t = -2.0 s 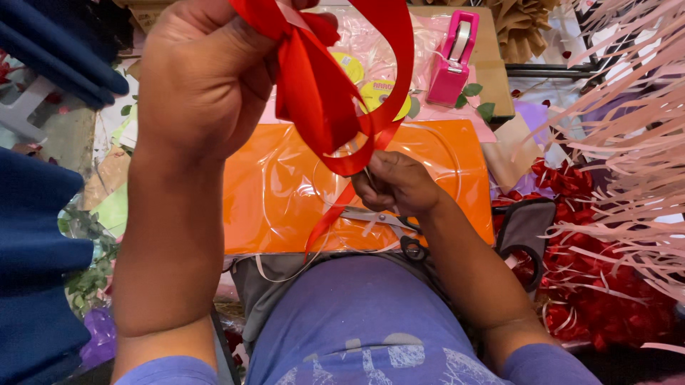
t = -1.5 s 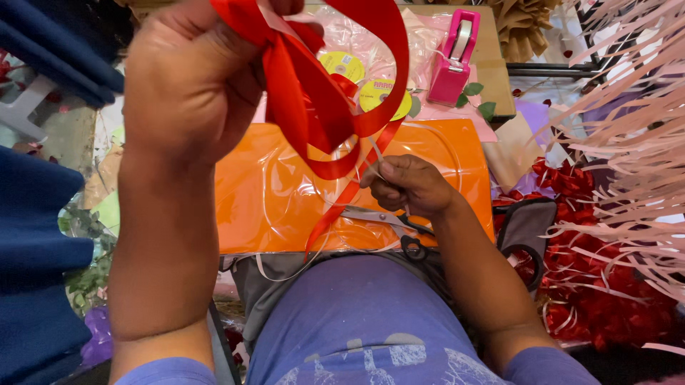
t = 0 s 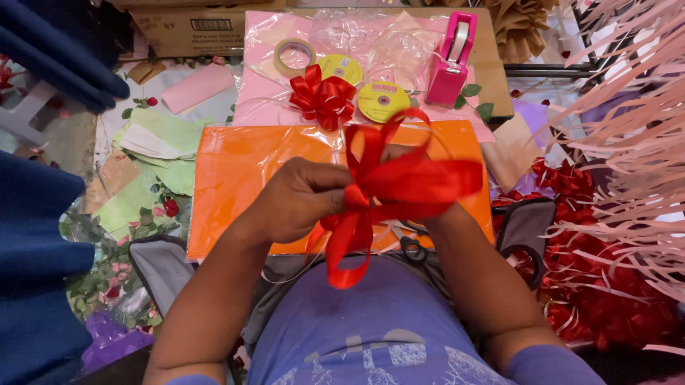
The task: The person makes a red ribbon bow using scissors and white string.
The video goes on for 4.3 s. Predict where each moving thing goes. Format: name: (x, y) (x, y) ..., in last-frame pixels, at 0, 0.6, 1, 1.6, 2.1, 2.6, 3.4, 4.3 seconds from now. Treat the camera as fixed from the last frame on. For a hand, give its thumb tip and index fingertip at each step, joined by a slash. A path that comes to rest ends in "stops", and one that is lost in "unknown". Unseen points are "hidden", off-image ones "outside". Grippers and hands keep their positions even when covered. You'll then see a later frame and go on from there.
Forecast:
loose-looped red ribbon bow: (380, 192) (392, 247) (384, 269) (382, 278) (363, 274) (324, 242) (344, 235) (379, 251)
piece of white string: hidden (360, 198) (360, 202) (373, 214) (376, 218) (403, 220) (362, 203) (272, 183)
left hand: (360, 194)/(366, 198) (370, 241)/(386, 232) (372, 228)/(364, 252) (382, 250)/(397, 243) (358, 239)/(370, 234) (319, 204)/(329, 199) (350, 206)/(361, 178) (386, 217)/(386, 215)
right hand: (347, 177)/(349, 176) (358, 178)/(356, 175) (363, 184)/(361, 179) (378, 188)/(376, 181) (386, 231)/(379, 220) (516, 219)/(492, 230) (378, 205)/(356, 182) (301, 191)/(276, 175)

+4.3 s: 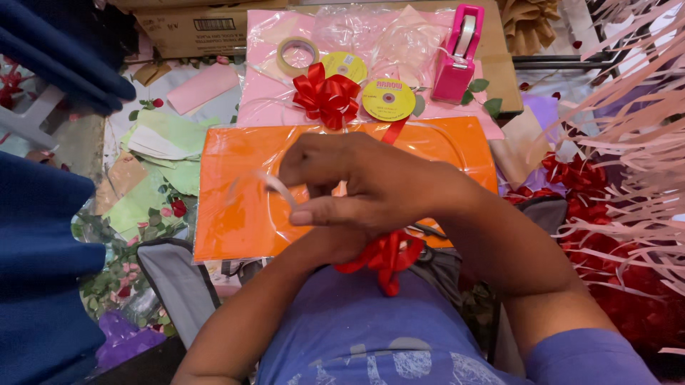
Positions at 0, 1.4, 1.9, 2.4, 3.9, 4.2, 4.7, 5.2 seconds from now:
loose-looped red ribbon bow: (385, 253) (370, 243) (369, 246) (372, 237) (379, 204) (415, 254) (356, 225) (377, 228)
piece of white string: (276, 187) (373, 209) (382, 211) (343, 204) (383, 207) (412, 229) (355, 212) (355, 236)
left hand: (392, 219)/(393, 217) (375, 216)/(384, 203) (375, 220)/(383, 211) (373, 211)/(382, 201) (349, 203)/(347, 205) (385, 256)/(363, 270) (329, 192)/(340, 191) (367, 208)/(380, 223)
right hand: (304, 198)/(279, 181) (374, 206)/(363, 190) (391, 204)/(391, 204) (396, 160)/(369, 157) (482, 161)/(469, 189) (452, 149)/(451, 174) (395, 200)/(400, 212) (387, 218)/(367, 185)

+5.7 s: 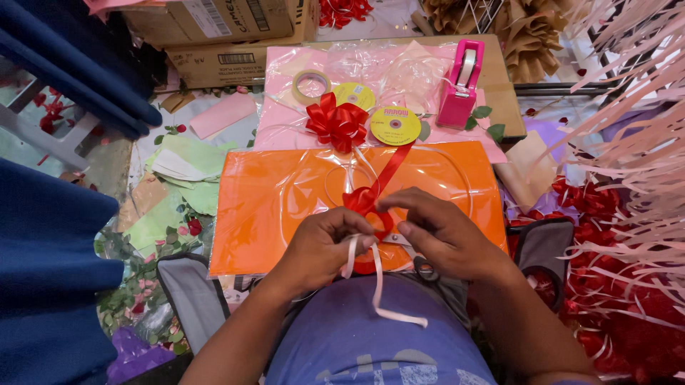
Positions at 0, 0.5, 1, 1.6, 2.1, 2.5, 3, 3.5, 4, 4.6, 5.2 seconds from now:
loose-looped red ribbon bow: (367, 222) (377, 252) (373, 241) (358, 210) (413, 237) (424, 240) (430, 258) (388, 222) (379, 218) (422, 177) (419, 170)
compact red ribbon bow: (337, 122) (337, 122) (337, 122) (337, 122) (337, 122) (337, 122) (337, 122) (337, 122) (337, 122) (352, 127) (344, 146)
piece of white string: (375, 267) (365, 246) (372, 223) (362, 196) (415, 230) (429, 242) (420, 244) (387, 200) (389, 201) (439, 166) (433, 156)
left hand: (372, 242)/(373, 228) (362, 222)/(377, 218) (356, 223)/(359, 217) (249, 187)/(283, 180) (322, 229)/(361, 236) (398, 269)/(391, 274) (386, 266)/(371, 280) (347, 216)/(336, 186) (353, 179)/(341, 151) (333, 131)/(341, 119) (325, 109)/(333, 102)
right hand: (396, 231)/(374, 210) (383, 238)/(362, 207) (416, 200)/(410, 218) (465, 166)/(447, 183) (497, 155)/(487, 155) (481, 161)/(469, 171) (450, 167)/(441, 178) (422, 193)/(429, 181) (405, 218)/(402, 211) (441, 188)/(446, 188) (444, 174)/(446, 172)

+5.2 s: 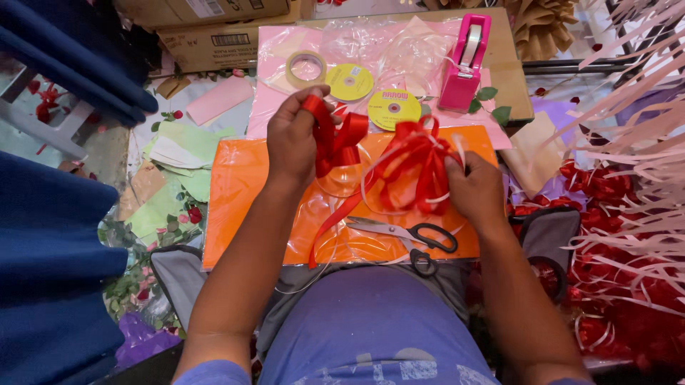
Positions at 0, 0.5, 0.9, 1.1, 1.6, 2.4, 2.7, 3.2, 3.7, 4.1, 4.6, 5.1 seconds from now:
loose-looped red ribbon bow: (415, 163) (398, 149) (398, 149) (398, 149) (398, 149) (438, 83) (423, 34) (419, 62) stops
compact red ribbon bow: (336, 137) (373, 177) (382, 195) (430, 150) (516, 68) (510, 26) outside (389, 74) stops
piece of white string: (433, 144) (412, 133) (412, 133) (420, 122) (438, 96) (464, 58) (432, 25) (438, 75) stops
left hand: (317, 97)/(326, 89) (362, 155)/(372, 141) (365, 197)/(355, 157) (356, 208)/(346, 180) (380, 209)/(373, 177) (359, 215)/(354, 184) (361, 205)/(356, 181) (351, 214)/(348, 186) (340, 215)/(337, 189) (343, 224)/(339, 202) (339, 232)/(337, 209) (342, 235)/(341, 214)
right hand: (445, 163)/(448, 162) (375, 220)/(388, 196) (405, 185)/(408, 195) (454, 151)/(458, 155) (517, 93)/(521, 80) (492, 70)/(495, 59) (465, 30)/(471, 12) (369, 99)/(372, 89) (367, 119)/(368, 106) (341, 118)/(344, 106) (354, 113)/(357, 107) (340, 103)/(347, 87)

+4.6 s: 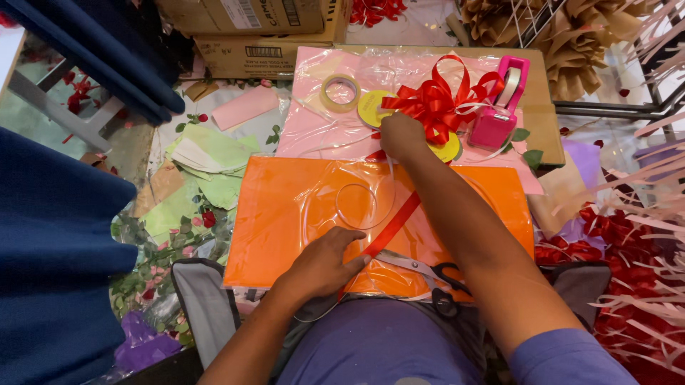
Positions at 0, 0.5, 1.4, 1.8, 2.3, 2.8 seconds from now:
loose-looped red ribbon bow: (454, 94) (454, 94) (453, 93) (441, 88) (444, 93) (449, 99)
compact red ribbon bow: (430, 109) (430, 109) (432, 106) (446, 114) (431, 112) (429, 115)
left hand: (365, 260)/(364, 234) (368, 263)/(366, 240) (369, 269)/(368, 246) (376, 269)/(372, 249) (371, 258)/(370, 240) (353, 230)/(350, 227)
right hand: (384, 137)/(388, 131) (371, 126)/(380, 111) (397, 124)/(397, 117) (464, 55)/(462, 48) (480, 87)/(485, 79) (408, 212)/(406, 193)

